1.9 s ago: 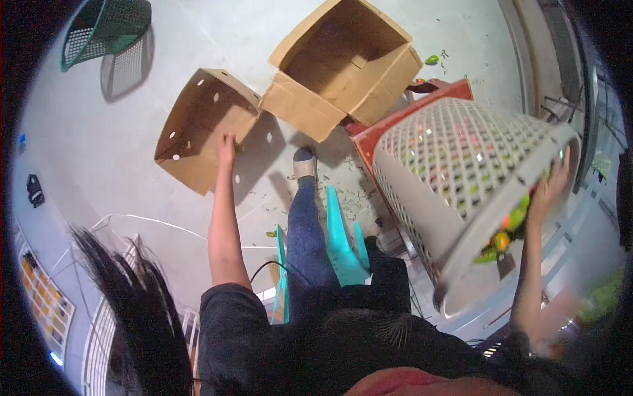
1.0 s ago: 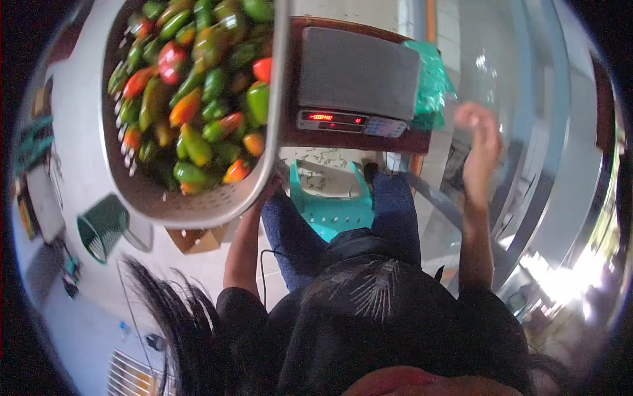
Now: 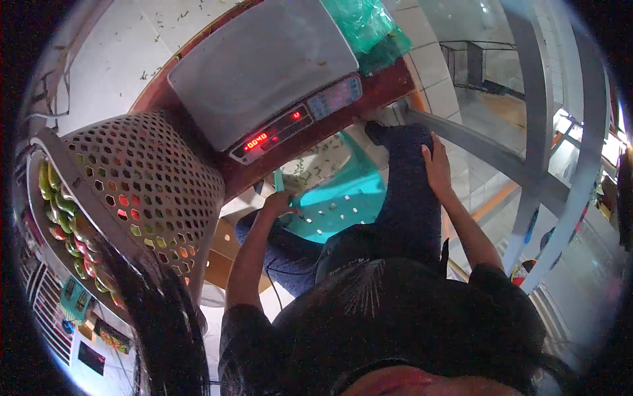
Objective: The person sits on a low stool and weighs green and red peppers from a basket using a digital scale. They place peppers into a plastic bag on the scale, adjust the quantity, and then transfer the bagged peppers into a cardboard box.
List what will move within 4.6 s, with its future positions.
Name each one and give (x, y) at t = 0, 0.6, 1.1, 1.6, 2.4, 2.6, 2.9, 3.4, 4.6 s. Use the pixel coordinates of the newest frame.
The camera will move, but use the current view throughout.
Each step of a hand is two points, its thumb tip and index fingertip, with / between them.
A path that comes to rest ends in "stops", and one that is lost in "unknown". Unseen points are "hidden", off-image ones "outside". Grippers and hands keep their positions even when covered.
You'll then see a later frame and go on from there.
green pepper: hidden (277, 200) (270, 188) (309, 212) (321, 223) (321, 233) (326, 227) (333, 230) (349, 250)
blue utility knife: hidden hidden hidden (531, 195) (537, 193) (536, 188) (498, 181) (378, 194) (363, 178)
left hand: (300, 214)/(294, 196) (304, 202)/(298, 183) (269, 172)/(270, 167) (297, 219)/(305, 204) (309, 231)/(318, 206) (307, 237)/(324, 221) (314, 231)/(327, 217) (324, 233)/(337, 218) (345, 259)/(354, 238)
right hand: (426, 146)/(434, 132) (419, 130)/(428, 112) (414, 122)/(424, 106) (406, 124)/(418, 109) (530, 215)/(541, 211) (530, 212)/(539, 208) (494, 215)/(491, 197) (387, 237)/(383, 229) (380, 194)/(378, 187)

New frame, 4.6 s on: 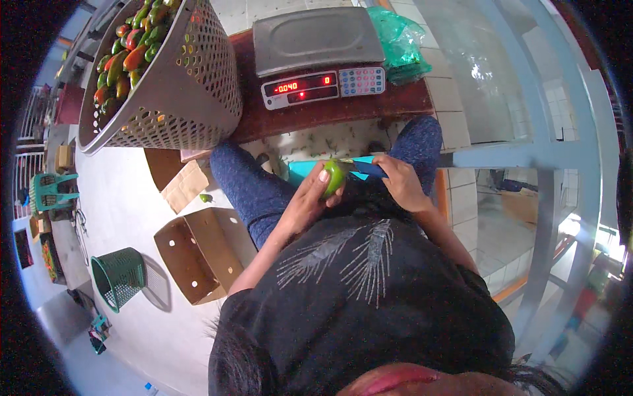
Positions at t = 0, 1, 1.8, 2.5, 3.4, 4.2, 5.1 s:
gray plastic basket of peppers: (163, 77) (163, 77) (163, 77) (173, 72) (161, 76) (149, 71) (146, 71)
blue utility knife: (368, 169) (451, 125) (565, 209) (562, 205) (560, 196) (555, 197) (554, 210)
left hand: (325, 173)/(343, 172) (126, 71)/(119, 67) (126, 73)/(125, 67) (92, 102)/(94, 102) (88, 124)/(89, 121) (80, 108)/(83, 106) (70, 145)/(71, 141)
right hand: (383, 170)/(382, 156) (459, 131)/(443, 148) (559, 219)/(568, 216) (562, 211)/(567, 213) (557, 207)/(562, 212) (555, 206)/(560, 208) (409, 66)/(417, 56)

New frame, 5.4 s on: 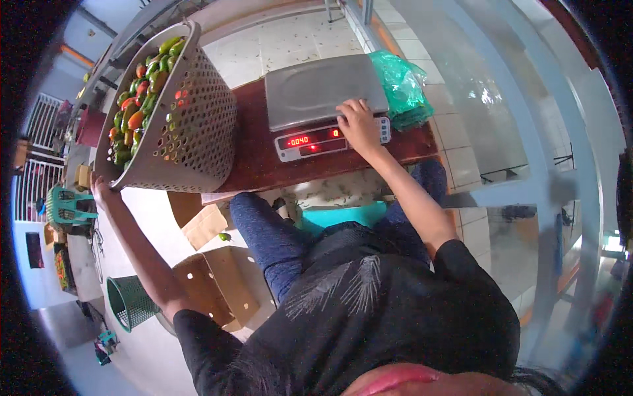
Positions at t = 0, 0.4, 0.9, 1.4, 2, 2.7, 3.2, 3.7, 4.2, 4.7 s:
clear plastic bag: hidden hidden hidden hidden hidden hidden hidden (411, 83) (410, 79) (419, 65)
left hand: (101, 178)/(93, 170) (105, 183)/(95, 178) (148, 193)/(157, 183) (149, 181)/(155, 165) (233, 175)/(240, 168) (271, 149)/(287, 149) (260, 172)/(261, 168) (249, 195)/(246, 193) stops
right hand: (342, 118)/(340, 109) (295, 59)/(293, 51) (396, 99)/(396, 95) (172, 161)/(149, 120) (379, 80)/(383, 75) (386, 123)/(389, 121) (419, 113)/(422, 107) (408, 95)/(414, 79) (410, 88)/(412, 79) (425, 35)/(426, 36)

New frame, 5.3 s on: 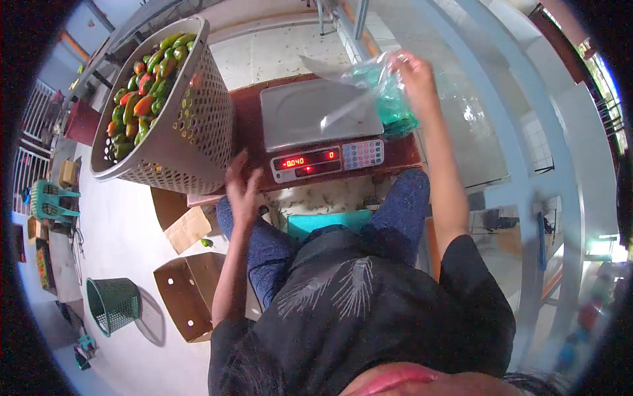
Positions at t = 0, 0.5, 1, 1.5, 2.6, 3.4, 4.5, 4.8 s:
clear plastic bag: (354, 91) (335, 176) (309, 172) (248, 198) (247, 208) (241, 201) (325, 158) (242, 201)
green plastic bag: (392, 99) (392, 99) (392, 99) (392, 99) (392, 99) (392, 99) (392, 99) (375, 96)
left hand: (260, 171)/(245, 155) (308, 176)/(301, 170) (271, 165)/(276, 171) (226, 215)/(225, 222) (220, 215)/(219, 222) (222, 203)/(224, 202) (272, 151)/(262, 152) (190, 172)/(191, 166)
right hand: (388, 62)/(384, 62) (347, 143)/(348, 143) (353, 113)/(350, 123) (326, 71)/(328, 72) (280, 71)/(278, 65) (293, 89)/(288, 85) (396, 124)/(384, 133) (390, 90)/(390, 87)

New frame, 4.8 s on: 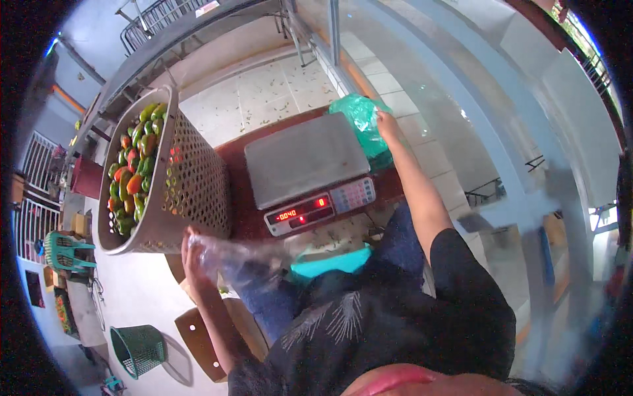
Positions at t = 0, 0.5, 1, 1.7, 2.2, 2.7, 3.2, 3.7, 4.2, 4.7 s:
clear plastic bag: (242, 260) (230, 255) (241, 230) (315, 161) (374, 132) hidden hidden hidden hidden hidden
bunch of clear plastic bags: hidden hidden hidden (431, 123) (402, 140) (372, 133) (369, 143) (377, 145) (379, 155) (371, 146)
left hand: (190, 240)/(191, 233) (188, 237)/(192, 234) (217, 204)/(216, 196) (298, 135)/(303, 129) (367, 145)/(367, 132) (250, 195)/(264, 191) (248, 199)/(262, 195) (245, 204)/(248, 198) (281, 189)/(280, 177) (344, 114)/(343, 96)
right hand: (376, 117)/(376, 113) (358, 117)/(362, 113) (380, 118)/(383, 112) (439, 150)/(440, 141) (393, 153)/(396, 141) (373, 155)/(374, 150) (370, 167)/(373, 162) (383, 165)/(387, 155) (382, 172)/(388, 154) (380, 177)/(379, 154)

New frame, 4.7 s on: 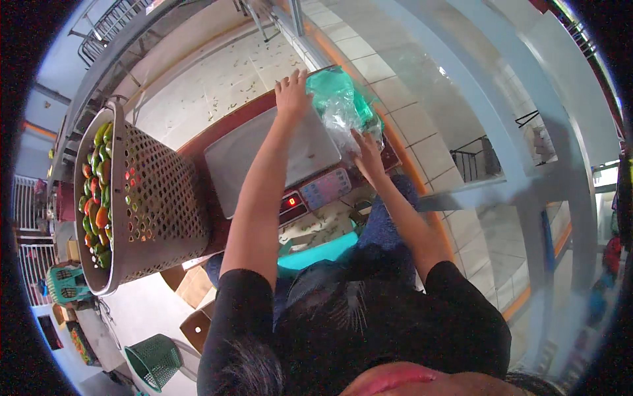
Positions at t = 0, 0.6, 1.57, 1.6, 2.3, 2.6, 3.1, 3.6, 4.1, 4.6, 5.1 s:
clear plastic bag: hidden (292, 37) (279, 240) (274, 238) (262, 207) (259, 214) (272, 238) (274, 225) (254, 207) (244, 233) (270, 250)
bunch of clear plastic bags: (342, 121) (340, 115) (327, 187) stops
left hand: (308, 91)/(304, 71) (266, 20)/(264, 24) (236, 197)/(246, 197) (240, 198)/(247, 198) (196, 227)/(192, 229) (197, 236)/(194, 239) (253, 232)/(247, 224) (241, 219)/(245, 224) (212, 226)/(219, 227) (218, 232)/(218, 214) (233, 239)/(245, 242)
right hand: (356, 153)/(353, 130) (351, 137)/(350, 129) (290, 217)/(284, 165) (274, 222)/(269, 175) (324, 152)/(327, 153) (317, 151)/(318, 158) (249, 204)/(271, 211) (269, 186)/(285, 190) (285, 173)/(280, 143) (246, 215)/(256, 210) (255, 224)/(269, 223)

